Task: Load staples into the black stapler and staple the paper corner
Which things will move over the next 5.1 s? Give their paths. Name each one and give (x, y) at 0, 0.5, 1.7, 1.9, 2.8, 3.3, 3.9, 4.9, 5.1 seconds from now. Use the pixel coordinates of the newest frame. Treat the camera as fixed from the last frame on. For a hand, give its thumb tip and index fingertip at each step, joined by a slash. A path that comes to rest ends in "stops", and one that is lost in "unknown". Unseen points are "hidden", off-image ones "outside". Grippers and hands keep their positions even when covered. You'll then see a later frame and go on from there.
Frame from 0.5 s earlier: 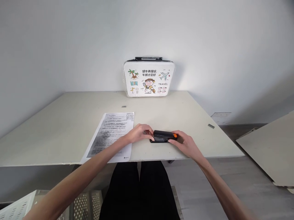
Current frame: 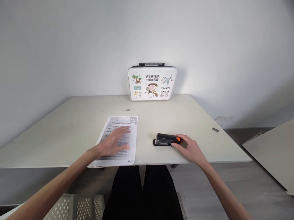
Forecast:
black stapler with orange button: (168, 140) (168, 140) (162, 139) (162, 139) (162, 138) (161, 139) (161, 139) (163, 137) (163, 137)
printed paper sheets: (117, 140) (124, 150) (135, 163) (135, 163) (135, 161) (135, 162) (136, 161) (135, 162) (132, 163)
left hand: (128, 146)/(131, 132) (123, 178)/(139, 159) (153, 162)/(160, 148) (153, 163)/(160, 149) (153, 162)/(160, 149) (153, 161)/(160, 148) (154, 161)/(160, 149) (153, 161)/(159, 149) (150, 160)/(157, 148)
right hand: (174, 143)/(174, 138) (173, 143)/(175, 138) (154, 128)/(155, 135) (154, 127)/(153, 134) (152, 128)/(154, 133) (153, 128)/(154, 134) (153, 128)/(154, 134) (152, 129)/(151, 127) (160, 131)/(158, 133)

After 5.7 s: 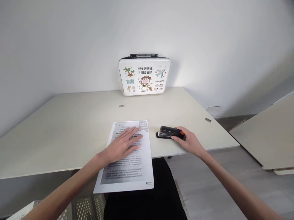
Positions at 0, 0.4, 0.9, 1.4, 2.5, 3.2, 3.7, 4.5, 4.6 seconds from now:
black stapler with orange button: (171, 133) (173, 131) (183, 129) (191, 134) (141, 134) (139, 134) (141, 143) (158, 137) (156, 136)
printed paper sheets: (127, 153) (127, 154) (156, 132) (179, 118) stops
left hand: (138, 148)/(143, 137) (113, 166)/(120, 149) (148, 144)/(148, 129) (177, 126)/(172, 116) (120, 136)/(123, 133) (112, 131)/(115, 130) (121, 133)/(130, 133) (128, 137)/(132, 131) (134, 140)/(135, 130)
right hand: (173, 136)/(173, 131) (176, 134)/(175, 131) (189, 132)/(184, 129) (198, 139)/(192, 133) (145, 133)/(144, 130) (148, 133)/(145, 130) (155, 145)/(143, 144) (169, 143)/(164, 138) (163, 142)/(161, 136)

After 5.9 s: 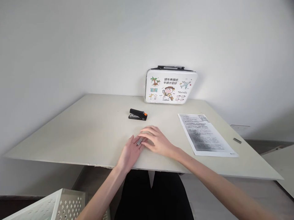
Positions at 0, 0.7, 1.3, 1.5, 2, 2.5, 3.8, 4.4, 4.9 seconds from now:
black stapler with orange button: (138, 115) (138, 115) (138, 115) (138, 115) (138, 115) (138, 115) (188, 142) (185, 143) (185, 143)
printed paper sheets: (204, 133) (204, 133) (204, 133) (206, 131) (169, 148) (133, 145) (151, 145) stops
strip of silver staples: (139, 143) (218, 139) (234, 141) (239, 141) stops
left hand: (135, 135)/(144, 133) (162, 137)/(165, 140) (157, 136)/(158, 139) (158, 137)/(158, 139) (167, 146)/(165, 137) (137, 142)/(138, 132) (191, 144)/(188, 140) (180, 148)/(174, 144) (170, 145)/(166, 142)
right hand: (143, 143)/(138, 138) (221, 143)/(216, 141) (233, 143)/(229, 138) (215, 143)/(210, 134) (171, 166)/(167, 154) (197, 142)/(191, 141) (206, 137)/(198, 138) (203, 138)/(193, 141) (192, 147)/(190, 141)

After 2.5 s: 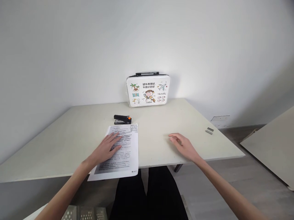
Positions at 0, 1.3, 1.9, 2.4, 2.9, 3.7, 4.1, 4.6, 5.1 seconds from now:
black stapler with orange button: (123, 120) (167, 139) stops
printed paper sheets: (117, 150) (121, 145) stops
strip of silver staples: (128, 116) (128, 116) (128, 116) (128, 116) (128, 116) (133, 117) (147, 137) (152, 141) (152, 140)
left hand: (121, 147)/(123, 137) (167, 140)/(165, 137) (159, 145)/(155, 143) (149, 145)/(148, 142) (133, 137)/(134, 133) (132, 117)/(132, 117) (148, 138)/(148, 138) (152, 140)/(152, 141) (153, 140)/(153, 140)
right hand: (172, 138)/(169, 137) (178, 132)/(174, 135) (176, 134)/(170, 137) (168, 143)/(168, 138) stops

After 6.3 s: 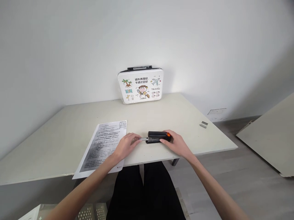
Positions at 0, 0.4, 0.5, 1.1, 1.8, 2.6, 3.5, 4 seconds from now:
printed paper sheets: (103, 147) (103, 147) (103, 147) (103, 147) (118, 158) (123, 161) stops
left hand: (142, 141)/(142, 139) (150, 146)/(149, 140) (152, 145)/(150, 138) (120, 154)/(123, 142) (125, 187)/(138, 170) (142, 158)/(148, 147) (146, 155)/(151, 143) (145, 155)/(151, 143)
right hand: (162, 139)/(162, 134) (162, 140)/(161, 136) (162, 139)/(161, 136) (162, 140)/(161, 137) (161, 141)/(161, 138) (159, 136)/(161, 133) (143, 123)/(145, 128) (142, 124)/(145, 129)

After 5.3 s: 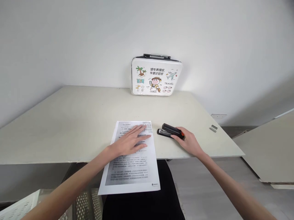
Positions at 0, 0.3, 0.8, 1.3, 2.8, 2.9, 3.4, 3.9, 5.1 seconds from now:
black stapler with orange button: (171, 131) (178, 131) (191, 133) (199, 138) (148, 130) (148, 130) (148, 130) (148, 130) (160, 130)
printed paper sheets: (132, 155) (136, 154) (172, 132) (194, 119) (191, 122) stops
left hand: (146, 147)/(151, 137) (123, 163)/(130, 145) (158, 143)/(157, 127) (186, 126)/(179, 116) (128, 135)/(129, 127) (128, 134)/(129, 127) (128, 134)/(129, 126) (122, 127)/(123, 126) (130, 125)/(140, 122)
right hand: (173, 135)/(174, 132) (181, 134)/(180, 132) (199, 136)/(193, 134) (210, 143)/(202, 138) (171, 130)/(172, 123) (171, 130)/(171, 122) (162, 127)/(155, 128) (151, 135)/(151, 129) (166, 135)/(166, 130)

